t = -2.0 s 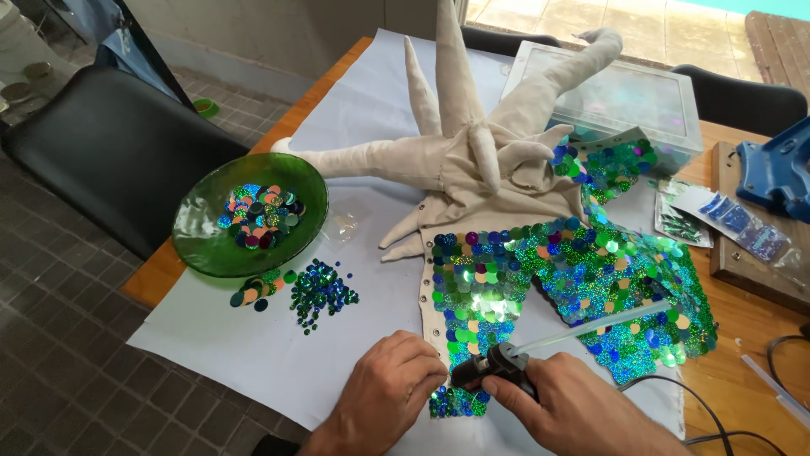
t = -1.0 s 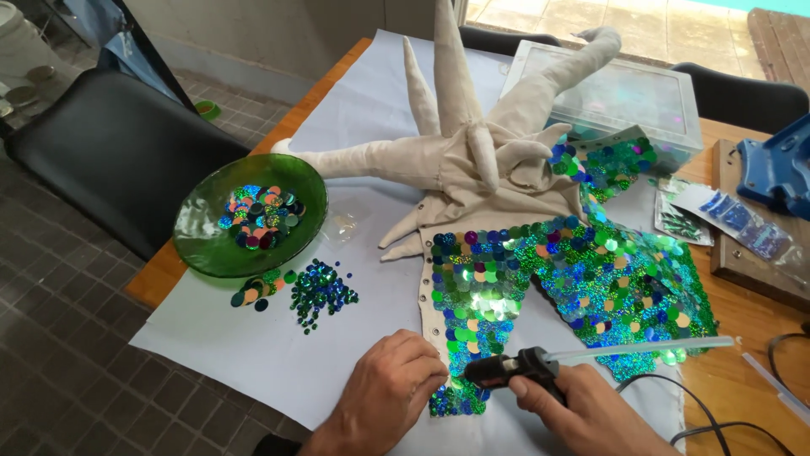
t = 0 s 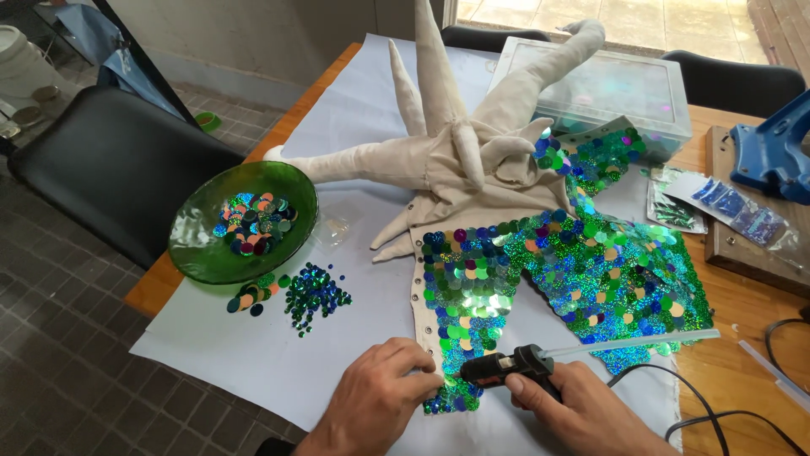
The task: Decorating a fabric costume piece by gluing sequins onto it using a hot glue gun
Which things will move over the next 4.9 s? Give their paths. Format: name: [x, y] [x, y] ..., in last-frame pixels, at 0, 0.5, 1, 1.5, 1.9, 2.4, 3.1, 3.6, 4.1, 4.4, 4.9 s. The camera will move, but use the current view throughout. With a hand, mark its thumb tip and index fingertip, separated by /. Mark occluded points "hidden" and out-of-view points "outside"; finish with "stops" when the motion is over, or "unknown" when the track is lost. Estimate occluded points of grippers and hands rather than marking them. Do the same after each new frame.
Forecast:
black hot glue gun: [516, 366] [517, 367] [520, 366] [527, 358] [525, 359] [523, 360] [521, 363] [509, 373] [501, 366] stops
left hand: [433, 384]/[437, 382] [432, 393]/[439, 386] [398, 387]/[434, 380] [295, 321]/[295, 306] [336, 277]/[339, 280] [350, 292]/[353, 279] [324, 272]/[329, 281] [430, 377]/[426, 372] [439, 376]/[435, 370] [442, 378]/[437, 373] [446, 380]/[440, 374]
right hand: [508, 377]/[493, 395] [509, 378]/[496, 394] [515, 377]/[520, 410] [521, 363]/[525, 410] [521, 363]/[522, 408] [518, 371]/[524, 411] [516, 374]/[528, 413] [499, 384]/[512, 415] [491, 378]/[493, 401] [488, 380]/[534, 407] [485, 383]/[528, 408]

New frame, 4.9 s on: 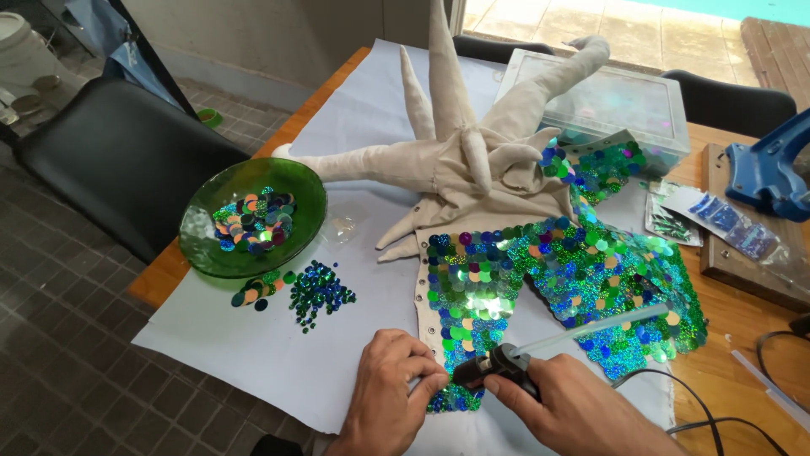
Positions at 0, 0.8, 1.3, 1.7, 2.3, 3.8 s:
black hot glue gun: [499, 366] [519, 369] [526, 365] [525, 365] [525, 364] [518, 339]
left hand: [448, 378]/[443, 372] [449, 381]/[450, 370] [440, 382]/[452, 383] [418, 379]/[443, 377] [424, 391]/[446, 384] [358, 370]/[349, 383]
right hand: [487, 382]/[528, 407] [508, 380]/[529, 415] [519, 374]/[515, 406] [517, 373]/[520, 411] [518, 374]/[507, 401] [486, 366]/[485, 365]

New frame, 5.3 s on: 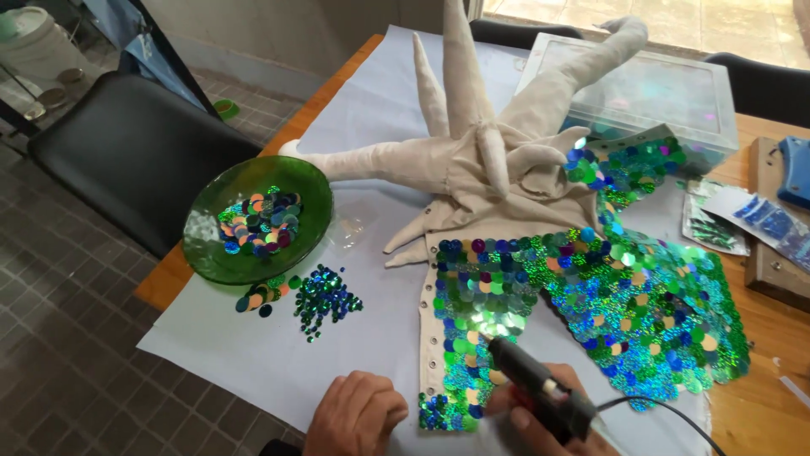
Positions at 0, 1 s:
black hot glue gun: [547, 393] [599, 350]
left hand: [401, 401]/[394, 408] [391, 407]/[400, 383]
right hand: [513, 406]/[511, 372] [562, 372]/[558, 346]

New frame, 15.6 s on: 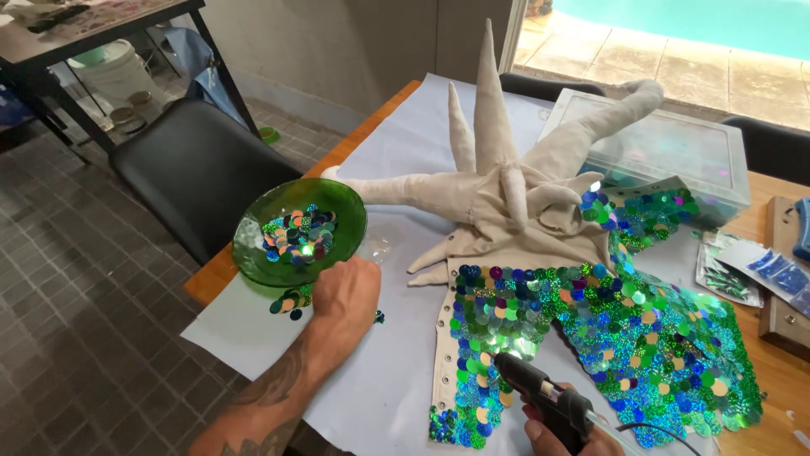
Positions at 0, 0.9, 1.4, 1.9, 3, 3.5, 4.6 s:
black hot glue gun: [552, 399] [551, 402] [551, 403] [534, 417] [484, 409] stops
left hand: [345, 294]/[364, 295] [362, 295]/[355, 306] [368, 302]/[377, 306] [388, 352]/[392, 355] [429, 412]/[430, 417] stops

